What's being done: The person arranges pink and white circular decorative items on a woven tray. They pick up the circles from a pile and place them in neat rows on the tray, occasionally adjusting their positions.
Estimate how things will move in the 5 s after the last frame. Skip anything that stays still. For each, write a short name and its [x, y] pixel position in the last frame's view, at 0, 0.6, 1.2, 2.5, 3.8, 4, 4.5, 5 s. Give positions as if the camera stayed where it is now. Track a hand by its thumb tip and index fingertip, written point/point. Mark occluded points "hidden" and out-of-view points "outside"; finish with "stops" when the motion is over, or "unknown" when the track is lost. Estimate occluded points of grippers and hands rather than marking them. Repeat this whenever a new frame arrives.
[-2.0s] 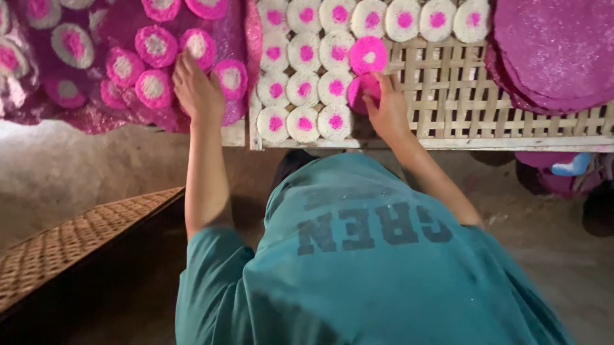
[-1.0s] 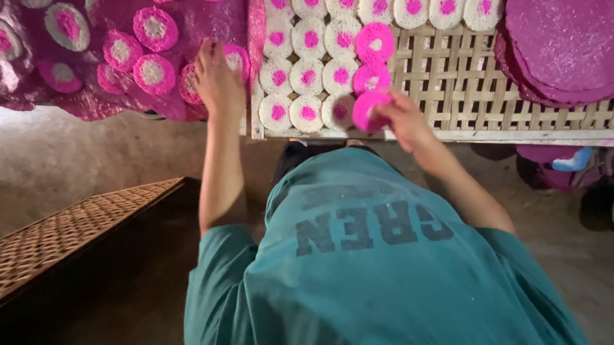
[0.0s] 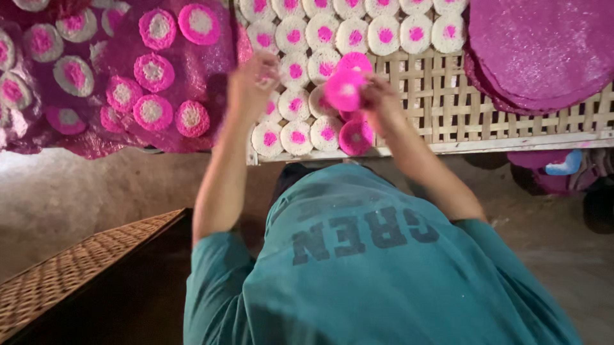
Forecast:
pink disc with white center: [345, 90] [383, 68] [380, 85] stops
pink disc with white center: [199, 24] [221, 19] [406, 80] hidden [413, 86] stops
pink disc with white center: [157, 29] [157, 29] [161, 39] [418, 67] [447, 86] stops
pink disc with white center: [153, 72] [153, 72] [153, 72] [153, 72] [382, 118] [374, 122] [379, 120] [379, 120]
pink disc with white center: [192, 119] [192, 119] [192, 119] [192, 119] [192, 119] [184, 134] [240, 146] [382, 152]
left hand: [278, 77]/[278, 63] [223, 26]/[210, 4] [172, 44]/[132, 29] [203, 74]/[199, 64] [228, 125]/[213, 106] [184, 132]/[170, 112] [245, 144]/[238, 133] [162, 121]/[133, 108]
right hand: [364, 86]/[360, 74] [383, 67]/[393, 46] [417, 69]/[420, 56] [417, 75]/[429, 58] [376, 115]/[378, 102] [373, 118]/[381, 102] [344, 136]/[335, 128] [391, 147]/[393, 129]

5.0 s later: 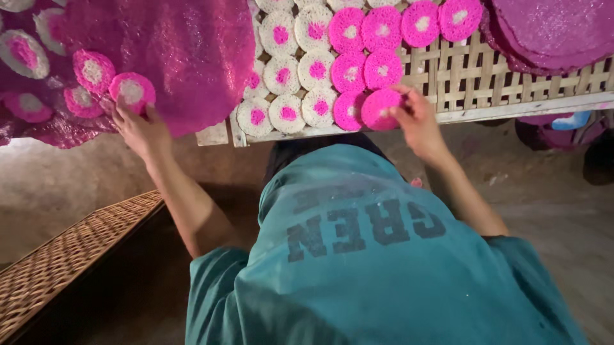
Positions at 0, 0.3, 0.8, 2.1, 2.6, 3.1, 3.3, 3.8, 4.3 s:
pink disc with white center: [131, 93] [134, 95] [346, 78] [401, 61] stops
pink disc with white center: [93, 71] [93, 71] [93, 71] [289, 77] [407, 112] [429, 77] stops
round pink plastic sheet: [161, 43] [161, 43] [161, 43] [161, 43] [148, 52] [210, 39] [344, 18] outside outside
stack of round pink plastic sheets: [555, 24] [555, 24] [555, 24] [555, 24] [555, 24] [555, 24] [555, 24] [555, 24] outside
left hand: [150, 103]/[116, 91] [135, 98]/[105, 89] [281, 111]/[268, 78] [287, 94]/[271, 53] [249, 85]/[211, 54] [263, 82]/[267, 56] [358, 107]/[355, 64] [318, 91]/[309, 68] [316, 86]/[309, 61]
right hand: [392, 108]/[393, 88] [384, 106]/[395, 80] [360, 85]/[355, 72] [333, 76]/[319, 70] [398, 112]/[407, 93] [347, 78]/[347, 46] [395, 22]/[405, 1] [521, 6]/outside [497, 20]/[548, 9]

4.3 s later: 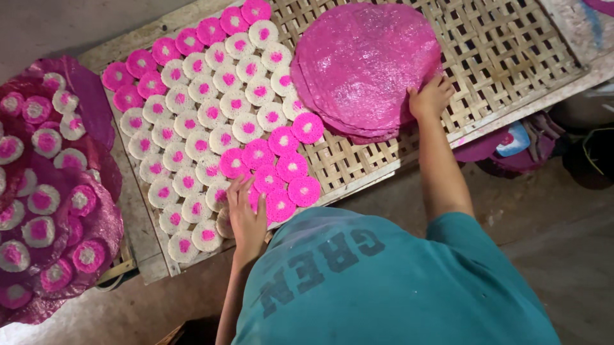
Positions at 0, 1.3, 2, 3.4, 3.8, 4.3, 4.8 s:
round pink plastic sheet: [369, 65] hidden [481, 119] stops
stack of round pink plastic sheets: [366, 73] hidden [299, 293] stops
white disc with pink center: [65, 102] [65, 102] [65, 102] [65, 102] [103, 123] [114, 119] [69, 134]
left hand: [264, 195]/[252, 178] [250, 204]/[240, 187] [108, 278]/[89, 277] [107, 278]/[97, 268] [108, 295]/[102, 287] [109, 295]/[102, 286] [115, 276]/[106, 265]

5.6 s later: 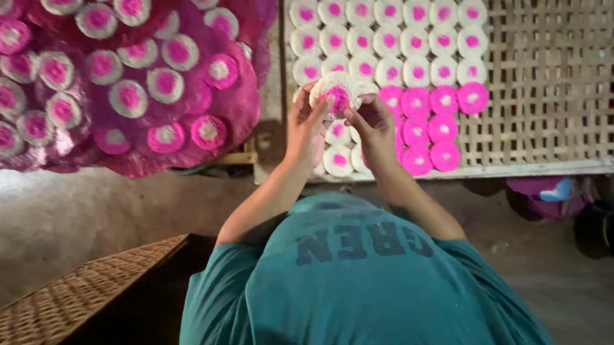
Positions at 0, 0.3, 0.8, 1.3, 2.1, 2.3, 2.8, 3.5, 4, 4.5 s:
white disc with pink center: [336, 97] [355, 117] [361, 127] [359, 113] [441, 119] [446, 111] [432, 113] stops
white disc with pink center: outside outside outside outside outside outside outside outside [376, 61] [426, 147]
left hand: [327, 100]/[323, 88] [345, 120]/[336, 108] [360, 129]/[350, 114] [357, 114]/[355, 100] [361, 138]/[363, 123] [338, 132]/[339, 120] [240, 5]/outside outside [349, 100]/[355, 74] [354, 151]/[358, 135]
right hand: [348, 115]/[356, 106] [374, 121]/[379, 115] [379, 125]/[380, 122] [408, 123]/[390, 110] [447, 120]/[459, 108] [456, 109]/[468, 98] [459, 149]/[473, 137] [417, 125]/[421, 116] [381, 93]/[360, 89] [425, 151]/[424, 142]

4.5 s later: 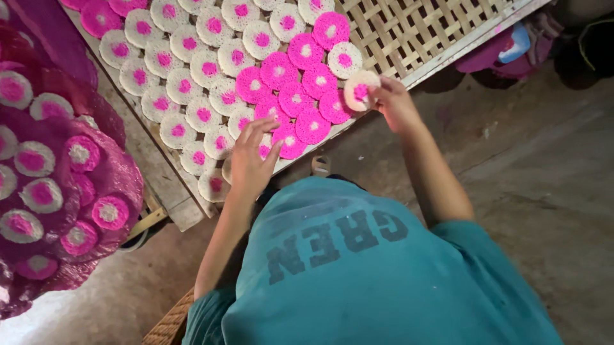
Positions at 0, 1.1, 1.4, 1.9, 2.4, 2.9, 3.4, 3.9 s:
white disc with pink center: [362, 91] [379, 77] [372, 75] [322, 166] stops
round dark red plastic sheet with discs: outside outside outside outside outside outside outside [20, 212]
white disc with pink center: hidden hidden hidden hidden hidden hidden [26, 125] [32, 137]
white disc with pink center: outside outside outside outside outside outside [33, 141] [79, 148]
white disc with pink center: outside outside outside outside outside outside [10, 183] [67, 187]
white disc with pink center: [4, 63] [4, 63] [4, 63] [4, 63] [4, 63] [4, 63] [80, 115] [79, 118]
left hand: [282, 142]/[276, 125] [365, 114]/[372, 92] [366, 109]/[374, 86] [171, 207]/[159, 198] [84, 288]/[73, 285] [104, 259]/[97, 252] [130, 219]/[114, 215] [131, 215]/[130, 219]
right hand: [373, 89]/[368, 80] [385, 93]/[388, 87] [380, 89]/[386, 88] [273, 117]/[259, 111] [72, 190]/[60, 187] [60, 183]/[53, 173] [93, 196]/[92, 193] [114, 111]/[118, 89]

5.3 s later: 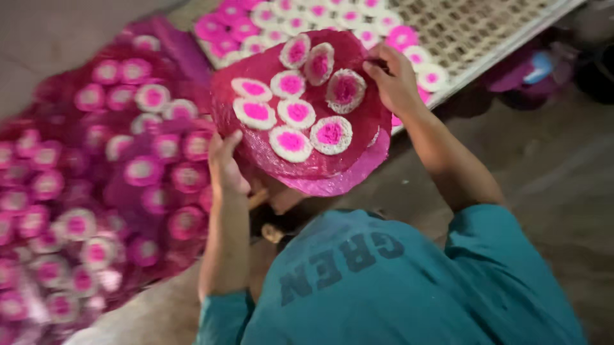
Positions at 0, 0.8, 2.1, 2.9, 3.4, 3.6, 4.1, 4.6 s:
round dark red plastic sheet with discs: [299, 105] outside outside stops
white disc with pink center: [296, 51] outside outside outside outside outside stops
white disc with pink center: [288, 84] outside outside outside outside outside outside outside
white disc with pink center: [251, 89] outside outside outside outside outside outside outside
white disc with pink center: [319, 63] outside outside stops
left hand: [239, 133]/[229, 109] [350, 41]/[326, 25] outside outside outside outside outside outside
right hand: [365, 65]/[369, 61] outside outside outside outside outside outside outside

